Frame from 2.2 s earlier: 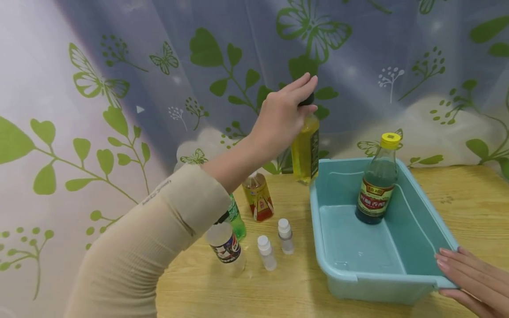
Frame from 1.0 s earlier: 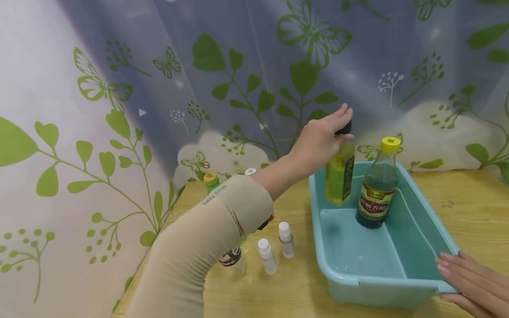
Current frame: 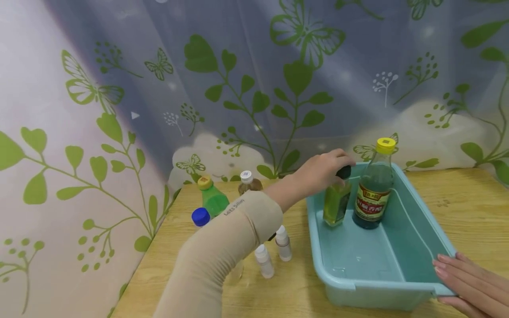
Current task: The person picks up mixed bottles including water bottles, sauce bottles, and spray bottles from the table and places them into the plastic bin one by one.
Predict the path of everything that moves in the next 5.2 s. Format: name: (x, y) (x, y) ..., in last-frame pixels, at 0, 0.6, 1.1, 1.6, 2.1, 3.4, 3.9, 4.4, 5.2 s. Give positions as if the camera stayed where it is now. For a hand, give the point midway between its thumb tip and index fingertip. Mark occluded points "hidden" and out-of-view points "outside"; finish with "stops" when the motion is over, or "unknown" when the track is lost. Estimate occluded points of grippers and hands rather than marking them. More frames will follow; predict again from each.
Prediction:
left hand: (347, 174) (350, 176) (350, 173) (353, 173) (365, 188) (334, 200) (311, 188) (280, 189) (238, 197)

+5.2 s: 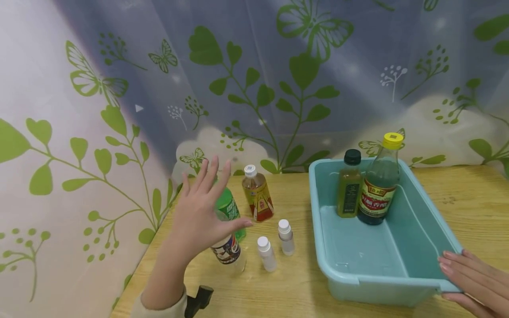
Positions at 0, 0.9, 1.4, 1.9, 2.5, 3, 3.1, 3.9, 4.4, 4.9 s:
clear Pepsi bottle with blue cap: (225, 245) (225, 245) (225, 245) (225, 245) (226, 243) (227, 240) (225, 238) (222, 239) (226, 231) (249, 218)
left hand: (243, 192) (224, 207) (225, 212) (223, 209) (220, 205) (215, 201) (214, 199) (217, 195) (218, 179) (243, 158)

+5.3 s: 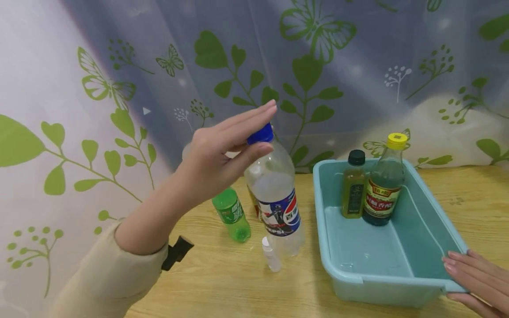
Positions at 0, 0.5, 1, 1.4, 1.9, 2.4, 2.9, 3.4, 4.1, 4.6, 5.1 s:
clear Pepsi bottle with blue cap: (276, 200) (317, 191) (357, 191) (366, 189) (365, 194) (384, 204) (394, 213) stops
left hand: (274, 136) (320, 128) (369, 131) (391, 145) (392, 162) (397, 176) (407, 186) (407, 183) (407, 185) (401, 187) (383, 186)

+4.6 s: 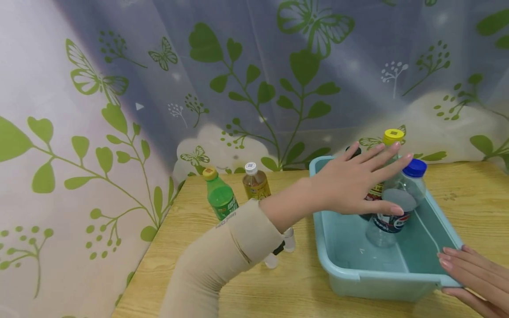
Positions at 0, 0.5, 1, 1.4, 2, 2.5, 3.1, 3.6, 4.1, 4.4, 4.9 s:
left hand: (398, 184) (381, 183) (350, 189) (330, 193) (305, 202) (278, 189) (249, 179) (228, 172) (223, 173) (224, 176) (225, 182)

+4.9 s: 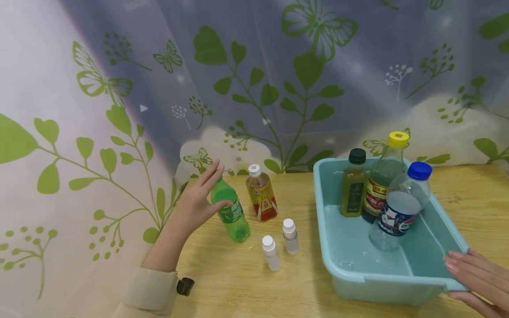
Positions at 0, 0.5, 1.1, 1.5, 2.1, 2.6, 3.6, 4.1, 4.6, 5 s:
green Sprite bottle with yellow cap: (230, 208) (230, 208) (230, 208) (229, 209) (231, 207) (227, 200) (223, 190) (224, 182) (233, 169) (257, 154)
left hand: (229, 184) (227, 181) (226, 181) (225, 177) (224, 174) (221, 167) (217, 154) (223, 142) (221, 120) (254, 100)

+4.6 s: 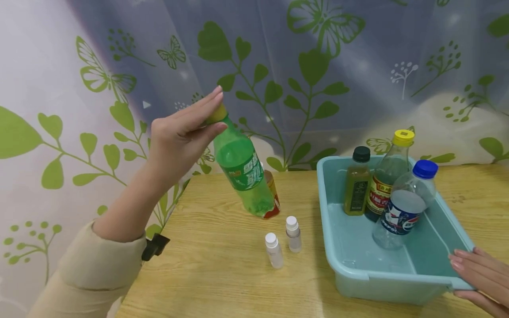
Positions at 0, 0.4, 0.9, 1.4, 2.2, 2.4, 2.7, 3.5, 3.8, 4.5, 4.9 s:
green Sprite bottle with yellow cap: (241, 164) (265, 149) (302, 132) (343, 137) (361, 153) (368, 163) (375, 173) (360, 197) (366, 197) stops
left hand: (226, 116) (260, 96) (303, 70) (352, 66) (388, 94) (392, 108) (397, 124) (379, 163) (380, 164) (377, 157) (383, 158)

